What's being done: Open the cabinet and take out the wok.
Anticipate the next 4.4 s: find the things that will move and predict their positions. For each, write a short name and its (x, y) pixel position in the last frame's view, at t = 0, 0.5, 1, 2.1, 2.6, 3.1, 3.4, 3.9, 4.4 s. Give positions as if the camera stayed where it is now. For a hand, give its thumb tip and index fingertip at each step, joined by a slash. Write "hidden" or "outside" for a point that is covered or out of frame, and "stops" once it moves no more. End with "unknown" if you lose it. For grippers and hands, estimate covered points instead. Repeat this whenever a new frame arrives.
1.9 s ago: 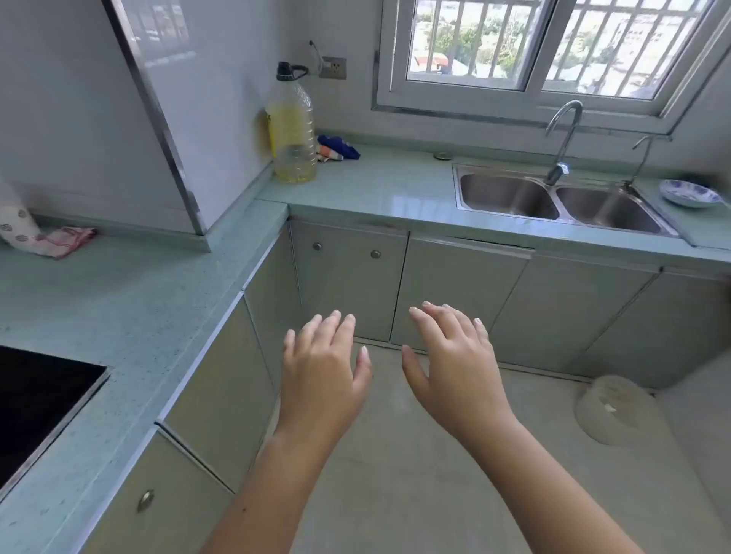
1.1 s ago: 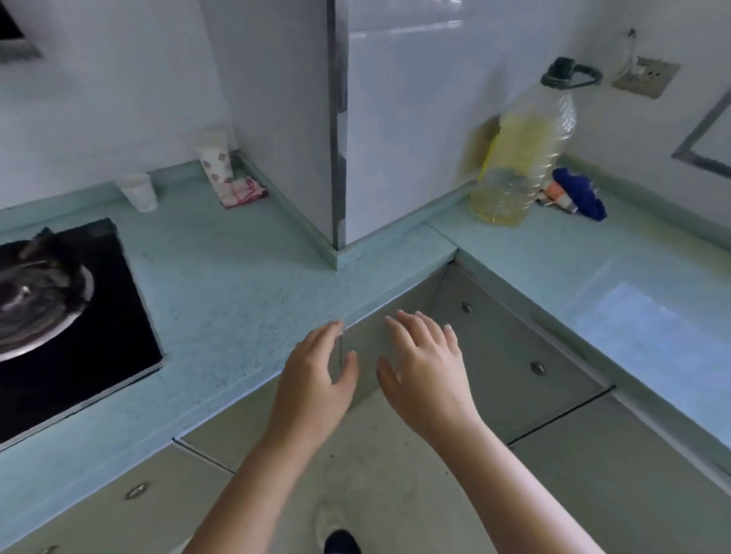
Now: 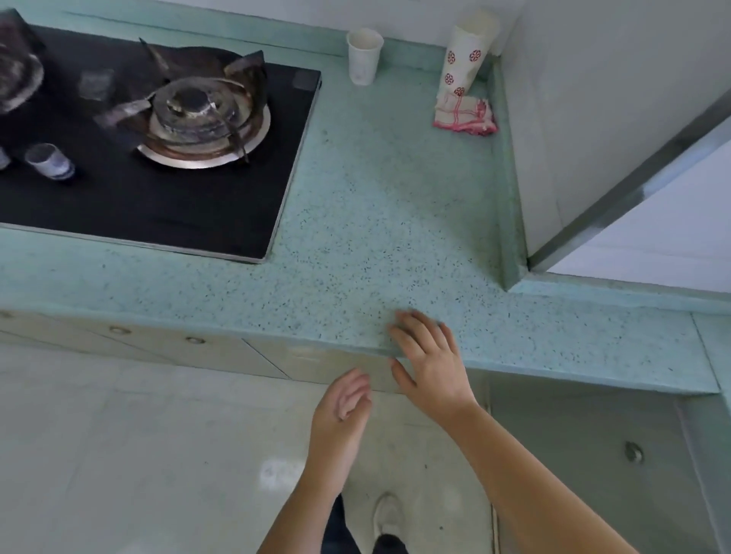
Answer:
pale green cabinet door: (318, 363) (318, 363) (328, 365) (321, 416) (279, 447) (242, 438) (209, 444) (210, 441) (166, 380)
left hand: (371, 395)/(369, 368) (394, 361)/(382, 347) (398, 353)/(377, 343) (349, 460)/(325, 433) (275, 507)/(255, 465) (227, 523)/(192, 480) (197, 517)/(158, 478) (227, 491)/(189, 453) (324, 413)/(306, 389)
right hand: (393, 357)/(391, 326) (393, 347)/(390, 322) (394, 347)/(389, 321) (360, 386)/(365, 351) (328, 385)/(335, 339) (316, 381)/(333, 336) (317, 380)/(334, 339) (322, 380)/(335, 343) (354, 403)/(359, 384)

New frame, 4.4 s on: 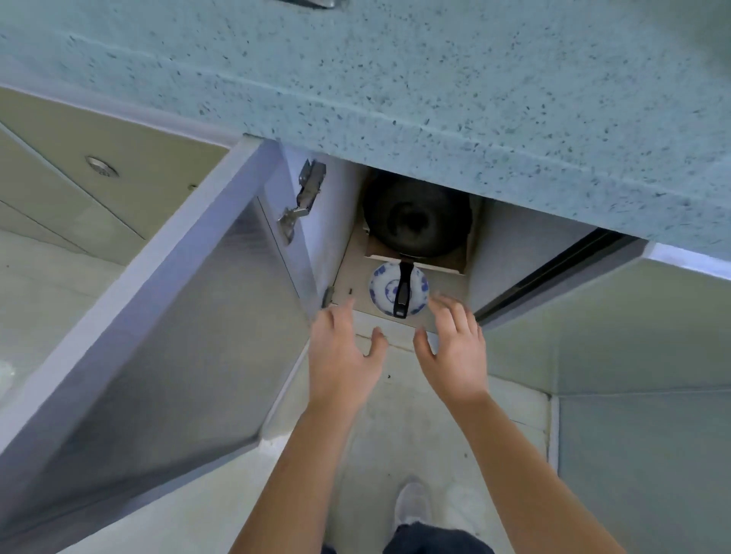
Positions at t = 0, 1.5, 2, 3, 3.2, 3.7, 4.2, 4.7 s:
black wok with long handle: (416, 217) (415, 233) (416, 234) (405, 244) (404, 253) (393, 299) (386, 364) (395, 483)
left hand: (377, 328)/(353, 292) (407, 290)/(406, 275) (407, 289)/(407, 278) (398, 319)/(396, 306) (397, 341)/(395, 325) (387, 404)/(383, 386) (365, 499)/(367, 480) outside
right hand: (421, 326)/(426, 305) (398, 270)/(398, 273) (399, 272)/(402, 271) (387, 298)/(388, 304) (387, 317)/(390, 320) (373, 380)/(372, 379) (352, 458)/(357, 460) outside

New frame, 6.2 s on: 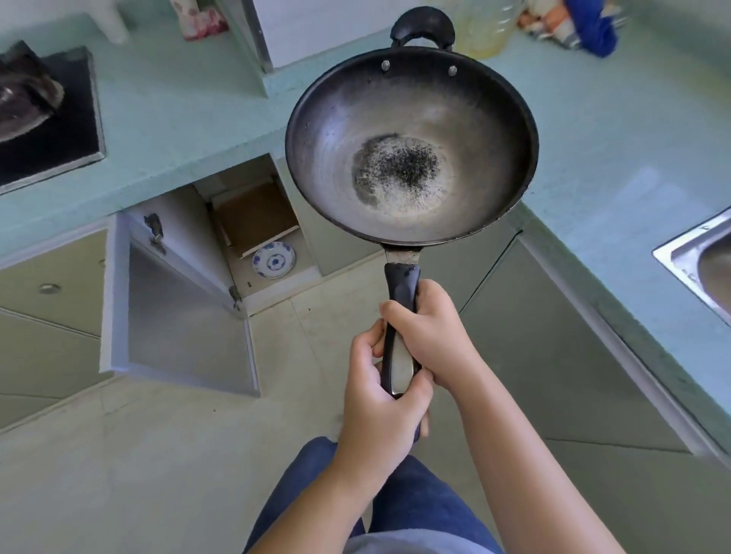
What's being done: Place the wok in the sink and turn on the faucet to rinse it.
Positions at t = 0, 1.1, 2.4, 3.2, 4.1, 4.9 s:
black wok with long handle: (411, 151) outside outside outside outside outside
left hand: (431, 371)/(409, 326) outside/(725, 293) outside outside outside outside
right hand: (382, 310)/(400, 309) (695, 266)/(714, 284) outside outside outside outside

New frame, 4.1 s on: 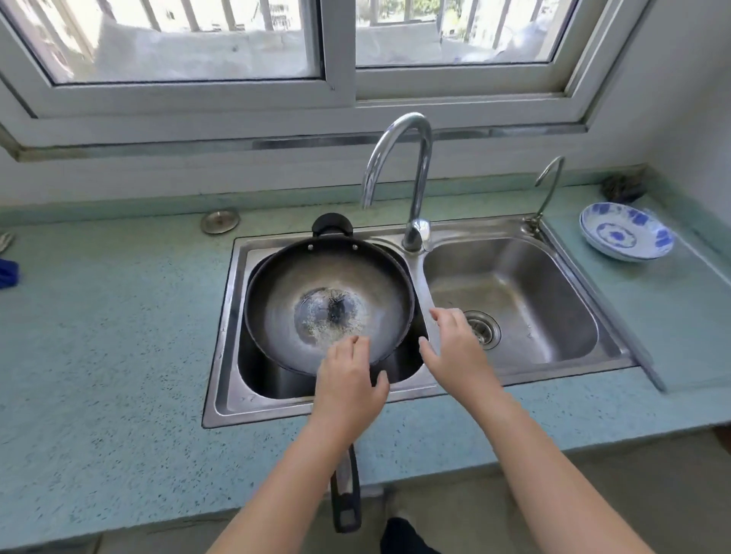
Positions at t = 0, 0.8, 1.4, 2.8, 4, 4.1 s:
left hand: (383, 372)/(365, 342) (419, 328)/(415, 323) (420, 331)/(415, 321) (365, 459)/(332, 419) (339, 483)/(323, 428) (339, 483)/(323, 428)
right hand: (422, 334)/(430, 307) (427, 262)/(418, 238) (428, 238)/(416, 218) (347, 432)/(352, 410) (315, 434)/(332, 426) (314, 434)/(331, 426)

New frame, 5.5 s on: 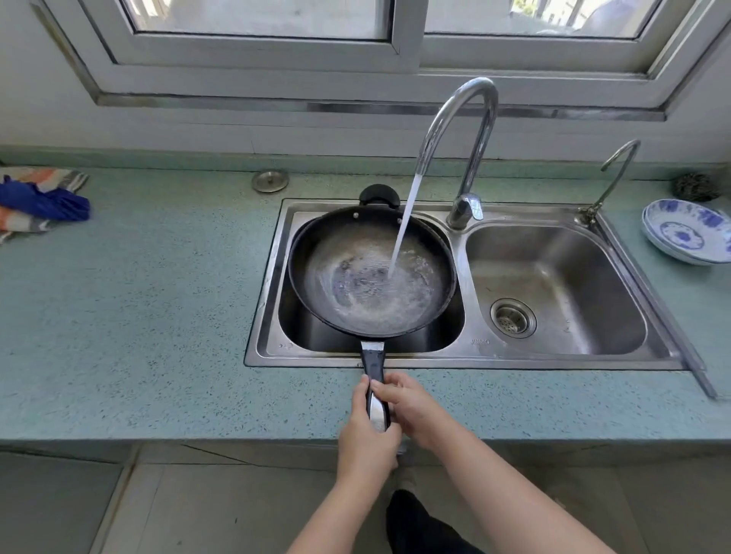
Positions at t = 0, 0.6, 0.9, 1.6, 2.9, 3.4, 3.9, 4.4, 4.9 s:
black wok with long handle: (372, 272) (376, 273) (385, 259) (382, 261) (389, 244) (382, 246) (378, 247) (392, 243) (393, 244)
left hand: (392, 420)/(369, 370) (392, 419)/(373, 377) (390, 430)/(379, 382) (375, 417)/(371, 376) (400, 401)/(399, 386) (395, 397)/(394, 380) (399, 401)/(396, 377) (408, 393)/(405, 368) (405, 396)/(407, 376)
right hand: (366, 384)/(364, 382) (369, 390)/(369, 389) (375, 371)/(366, 376) (364, 372)/(354, 383) (373, 356)/(385, 350) (375, 362)/(382, 353) (370, 360)/(382, 351) (381, 350)/(393, 345) (381, 349)/(395, 343)

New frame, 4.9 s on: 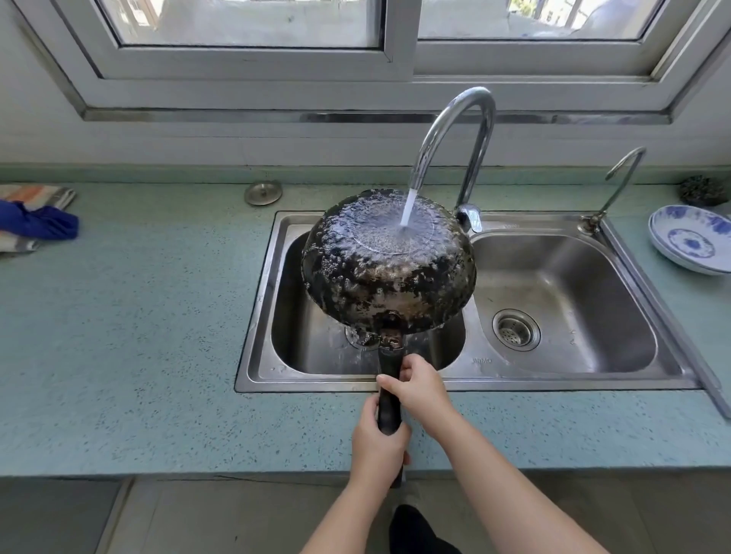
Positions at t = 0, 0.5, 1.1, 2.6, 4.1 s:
left hand: (403, 425)/(404, 403) (404, 421)/(404, 402) (404, 421)/(404, 404) (397, 428)/(393, 398) (377, 430)/(368, 402)
right hand: (377, 374)/(392, 365) (377, 373)/(393, 363) (375, 374)/(391, 366) (369, 379)/(383, 375) (370, 382)/(359, 391)

